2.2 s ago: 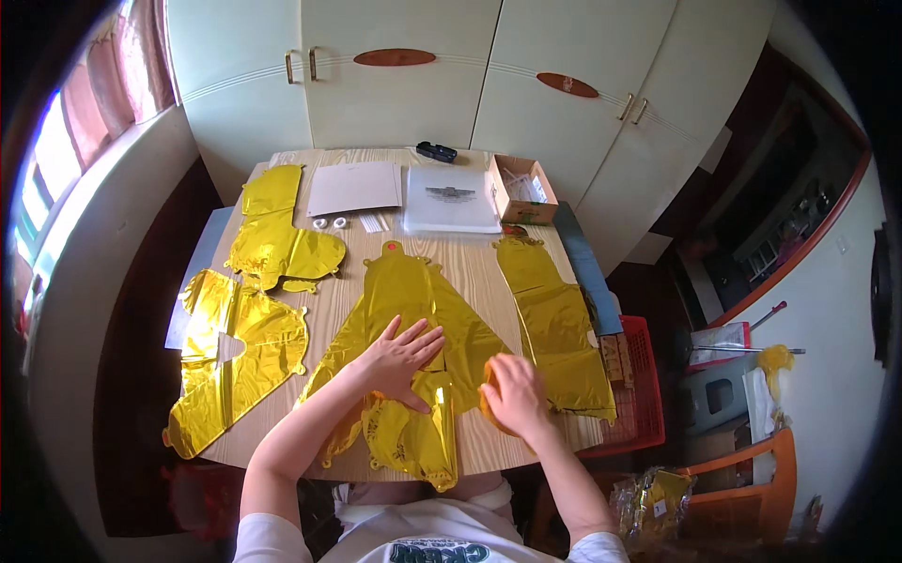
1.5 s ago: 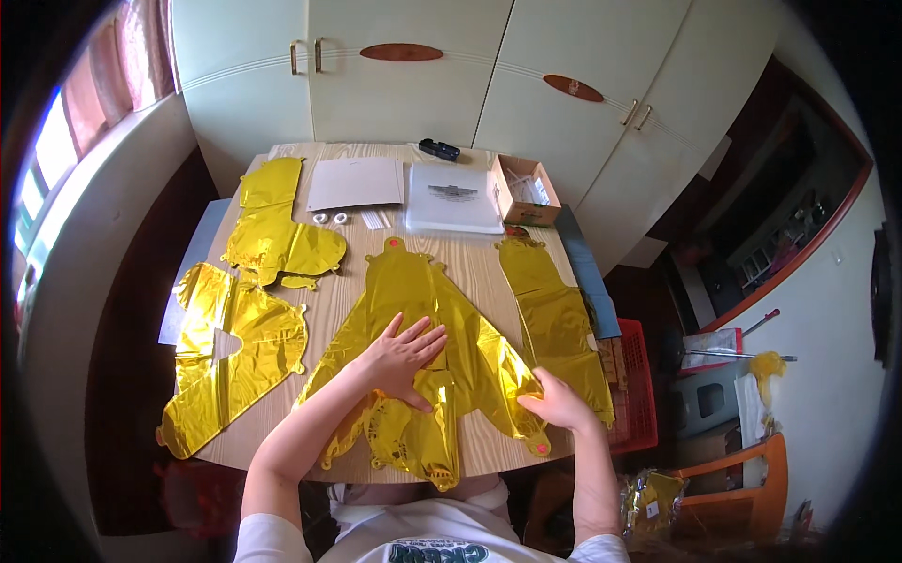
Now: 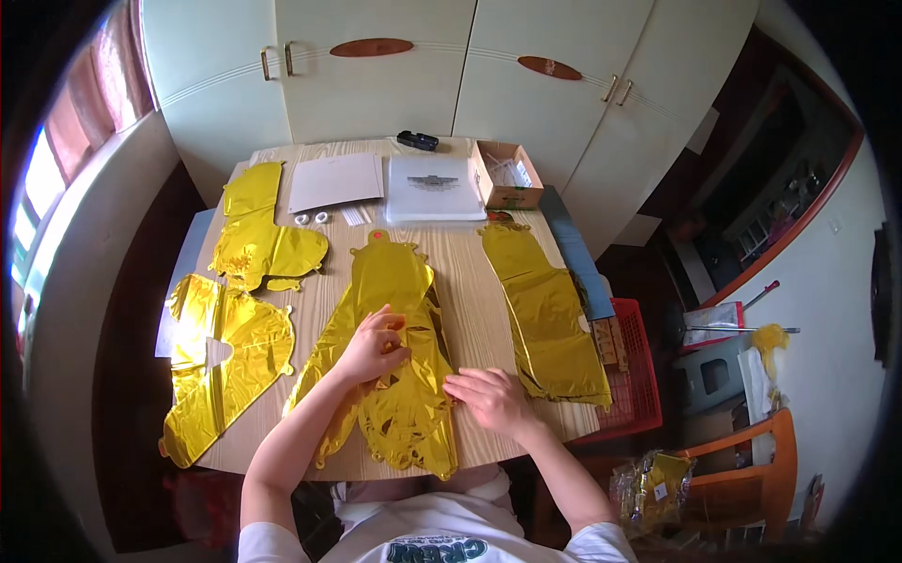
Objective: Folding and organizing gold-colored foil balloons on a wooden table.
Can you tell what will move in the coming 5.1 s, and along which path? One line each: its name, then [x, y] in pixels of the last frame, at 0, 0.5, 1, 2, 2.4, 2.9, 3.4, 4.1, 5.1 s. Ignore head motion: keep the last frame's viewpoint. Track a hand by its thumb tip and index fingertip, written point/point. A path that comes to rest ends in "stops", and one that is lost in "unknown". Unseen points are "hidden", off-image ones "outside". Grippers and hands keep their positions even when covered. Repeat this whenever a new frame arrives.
left hand: [405, 353]/[395, 351] [405, 355]/[393, 352] [408, 357]/[397, 352] [415, 320]/[403, 317] [429, 295]/[422, 294] [429, 296]/[420, 295] [431, 296]/[420, 294] [428, 297]/[420, 295] [445, 365]/[446, 353]
right hand: [467, 394]/[451, 386] [466, 398]/[454, 391] [458, 398]/[462, 393] [460, 402]/[466, 407] [458, 402]/[464, 408] [459, 402]/[464, 408] [469, 376]/[456, 365] [463, 384]/[453, 372] [458, 396]/[456, 380]

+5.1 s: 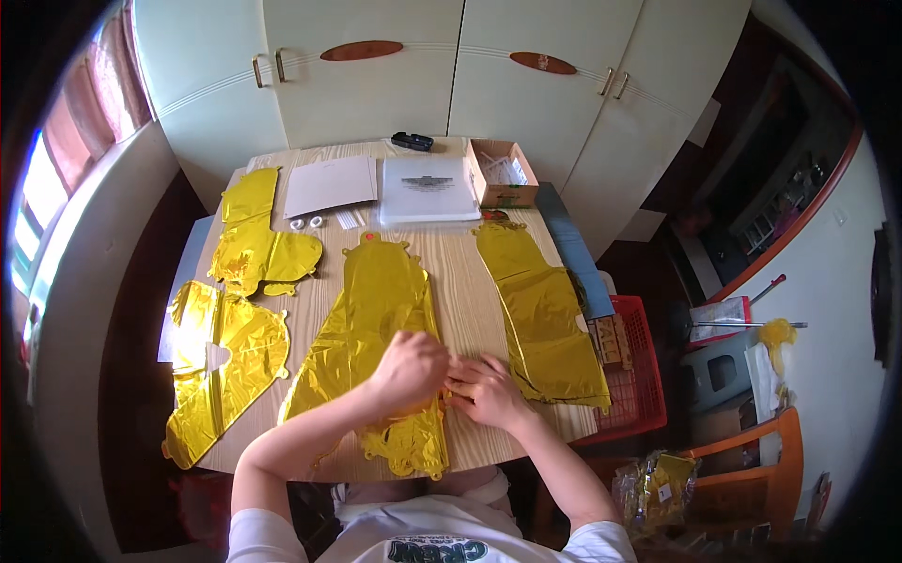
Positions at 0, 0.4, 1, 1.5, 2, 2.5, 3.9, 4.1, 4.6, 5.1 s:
gold A-shaped foil balloon: [385, 349] [385, 350] [386, 350] [385, 350] [385, 348] [383, 349] [400, 357] stops
left hand: [440, 367]/[441, 355] [447, 373]/[444, 363] [438, 308]/[427, 311] [439, 342]/[428, 276] [445, 375]/[454, 290] [440, 320]/[421, 249] [384, 415]/[384, 354] [389, 415]/[389, 355] unknown
right hand: [453, 398]/[451, 382] [453, 398]/[451, 384] [454, 401]/[451, 389] [464, 418]/[455, 409] [463, 415]/[458, 410] [464, 415]/[458, 410] [434, 380]/[454, 325] [432, 383]/[451, 326] [430, 382]/[444, 328] [432, 352]/[447, 308]

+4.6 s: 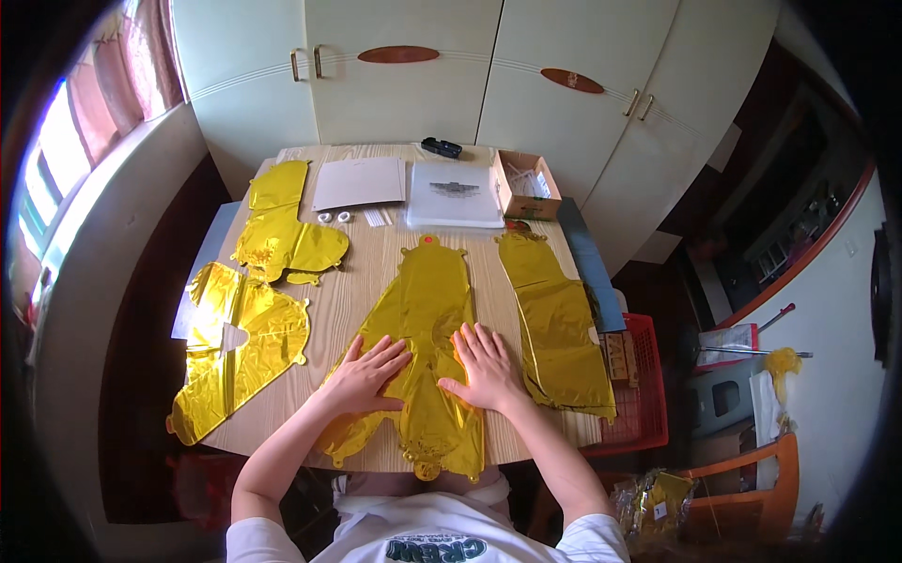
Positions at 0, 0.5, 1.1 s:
right hand: [442, 381]/[460, 330] [446, 352]/[464, 311] unknown

